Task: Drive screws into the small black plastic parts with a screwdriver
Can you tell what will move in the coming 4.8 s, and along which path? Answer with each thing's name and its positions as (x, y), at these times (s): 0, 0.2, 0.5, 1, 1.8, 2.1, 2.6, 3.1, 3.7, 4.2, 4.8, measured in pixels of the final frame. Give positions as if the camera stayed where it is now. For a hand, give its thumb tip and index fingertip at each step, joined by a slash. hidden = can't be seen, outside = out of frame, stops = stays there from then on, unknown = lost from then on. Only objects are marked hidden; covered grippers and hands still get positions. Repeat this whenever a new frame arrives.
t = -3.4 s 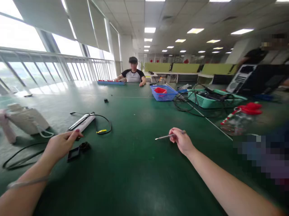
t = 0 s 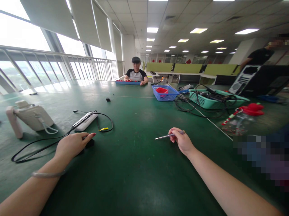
silver screwdriver: (170, 136) (171, 135) (171, 136) (171, 135) (170, 135) (170, 136) (170, 136) (173, 133) (172, 136) (162, 150) (159, 152)
black plastic housing block: (90, 143) (91, 143) (90, 142) (90, 142) (92, 139) (91, 139) (92, 139) (99, 137) (151, 137) stops
black rectangular plastic frame: (77, 151) (77, 151) (77, 151) (84, 145) (93, 137) (91, 137) (92, 137) (98, 136) (150, 136) stops
left hand: (95, 135)/(90, 137) (97, 135)/(91, 138) (87, 136)/(84, 131) (70, 156)/(78, 147) (98, 141)/(91, 138) (97, 139)/(91, 136) (98, 139)/(92, 136) (103, 138)/(101, 134) (154, 140)/(153, 132) (153, 141)/(153, 133) (151, 140)/(152, 132)
right hand: (171, 129)/(170, 135) (171, 129)/(170, 135) (172, 129)/(170, 135) (172, 129)/(170, 135) (171, 129)/(170, 135) (171, 129)/(170, 135) (171, 129)/(170, 135) (174, 124)/(173, 130) (170, 132)/(168, 139) (159, 150)/(156, 150) (156, 152)/(155, 152)

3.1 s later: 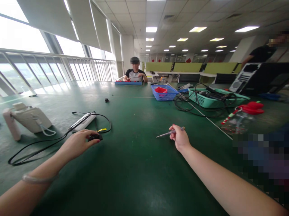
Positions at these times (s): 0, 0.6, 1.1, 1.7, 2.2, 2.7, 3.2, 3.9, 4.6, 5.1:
silver screwdriver: (171, 133) (169, 136) (159, 150) (156, 153) (157, 149) (159, 151) (157, 151) (163, 133) (165, 136) (157, 144)
black plastic housing block: (96, 138) (149, 137) stops
black rectangular plastic frame: (95, 137) (148, 136) (147, 136) (146, 136) (146, 136) (146, 136) stops
small black plastic insert: hidden hidden hidden hidden hidden (147, 134) (148, 134) (152, 130) stops
left hand: (100, 139)/(98, 135) (152, 140)/(151, 132) (151, 142)/(151, 133) (149, 141)/(150, 133) (149, 140)/(150, 132) (149, 140)/(150, 133) (149, 140)/(150, 133) (148, 142)/(151, 128) (149, 143)/(151, 130) (149, 143)/(151, 131)
right hand: (172, 124)/(171, 130) (167, 132)/(165, 139) (156, 150)/(153, 150) (153, 153)/(152, 152) (154, 150)/(155, 151) (155, 151)/(155, 153) (153, 151)/(153, 153) (161, 135)/(159, 133) (161, 132)/(161, 138) (153, 145)/(152, 147)

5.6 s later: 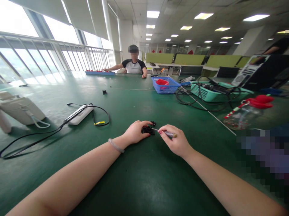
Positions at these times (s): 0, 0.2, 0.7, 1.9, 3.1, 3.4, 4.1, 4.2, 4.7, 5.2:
silver screwdriver: (164, 132) (167, 129) (169, 125) (176, 123) (173, 124) stops
black plastic housing block: (149, 130) (149, 131) (149, 131) (137, 140) (87, 142) (74, 142) (74, 142) (74, 142) (74, 142) (77, 140)
black rectangular plastic frame: (149, 131) (149, 125) hidden (119, 138) hidden hidden hidden (61, 142) (61, 136) (77, 137)
left hand: (149, 135)/(153, 124) (149, 129)/(151, 120) (143, 126)/(145, 126) (139, 140)/(144, 138) unknown
right hand: (160, 132)/(159, 134) (165, 128)/(163, 130) (167, 125)/(164, 126) (176, 121)/(174, 121) (174, 122)/(172, 122) stops

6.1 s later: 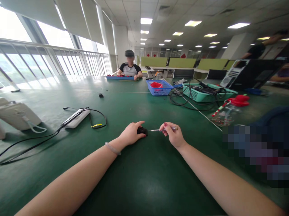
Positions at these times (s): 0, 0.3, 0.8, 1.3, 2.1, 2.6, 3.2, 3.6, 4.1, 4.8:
silver screwdriver: (163, 130) (157, 136) (152, 143) (153, 143) (154, 138) (157, 131) (158, 130) (160, 130) (154, 138) (167, 125)
small black plastic insert: hidden hidden hidden hidden (144, 126) (157, 125) stops
left hand: (146, 135)/(146, 122) (144, 135)/(145, 127) (144, 136)/(145, 129) (144, 136)/(146, 129) (144, 136)/(145, 127) (145, 137)/(146, 129) (144, 137)/(147, 128) (144, 137)/(147, 126) (145, 137)/(147, 126) (143, 129)/(145, 121)
right hand: (164, 124)/(160, 132) (154, 136)/(152, 140) (148, 145)/(149, 146) (150, 144)/(150, 144) (151, 138)/(152, 140) (155, 126)/(153, 132) (156, 125)/(155, 131) (158, 124)/(157, 132) (151, 135)/(151, 141) (168, 120)/(163, 126)

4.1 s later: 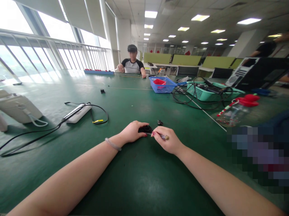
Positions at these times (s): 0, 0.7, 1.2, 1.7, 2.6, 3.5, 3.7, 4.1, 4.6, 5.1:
silver screwdriver: (157, 136) (171, 123) (173, 122) (170, 125) (172, 122) (171, 124) stops
black plastic housing block: (145, 130) (147, 129) (147, 129) (145, 126) (120, 142) (77, 139) (77, 139) (79, 139) stops
black rectangular plastic frame: (146, 129) (147, 124) hidden hidden hidden (67, 139) (68, 139) (69, 139) (70, 139) (73, 133)
small black plastic insert: (160, 123) (160, 123) (159, 123) (153, 124) hidden (69, 132) (70, 135) hidden hidden hidden
left hand: (147, 135)/(149, 124) (145, 127)/(148, 118) (140, 124)/(144, 124) (147, 129)/(149, 124) (123, 143)/(126, 138) (72, 134)/(68, 126) (74, 135)/(73, 130) (78, 137)/(80, 130) (71, 138)/(70, 132) (66, 136)/(71, 124)
right hand: (154, 133)/(153, 139) (172, 118)/(167, 124) (175, 115)/(171, 121) (171, 117)/(168, 124) (175, 115)/(171, 122) (173, 116)/(169, 123) stops

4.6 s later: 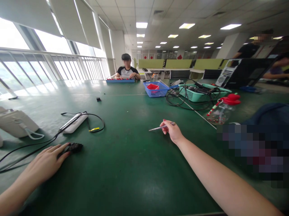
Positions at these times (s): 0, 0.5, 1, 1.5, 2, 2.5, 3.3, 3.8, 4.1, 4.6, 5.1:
silver screwdriver: (162, 127) (162, 127) (162, 127) (161, 127) (160, 124) (154, 139) (152, 142) (155, 137) (156, 137) stops
black plastic housing block: (77, 148) (77, 148) (76, 148) (78, 149) (140, 133) stops
black rectangular plastic frame: (66, 149) (69, 143) (75, 146) (77, 148) (140, 133) stops
left hand: (67, 149)/(66, 143) (62, 147)/(67, 134) (70, 151)/(79, 141) (74, 150)/(81, 143) (139, 136)/(141, 130) (141, 136)/(143, 129) stops
right hand: (163, 120)/(161, 126) (163, 120)/(160, 127) (162, 120)/(160, 127) (162, 120)/(160, 127) (158, 125)/(157, 126) (149, 139)/(151, 142) (145, 144)/(149, 144) (150, 136)/(152, 140) (152, 134)/(153, 140) stops

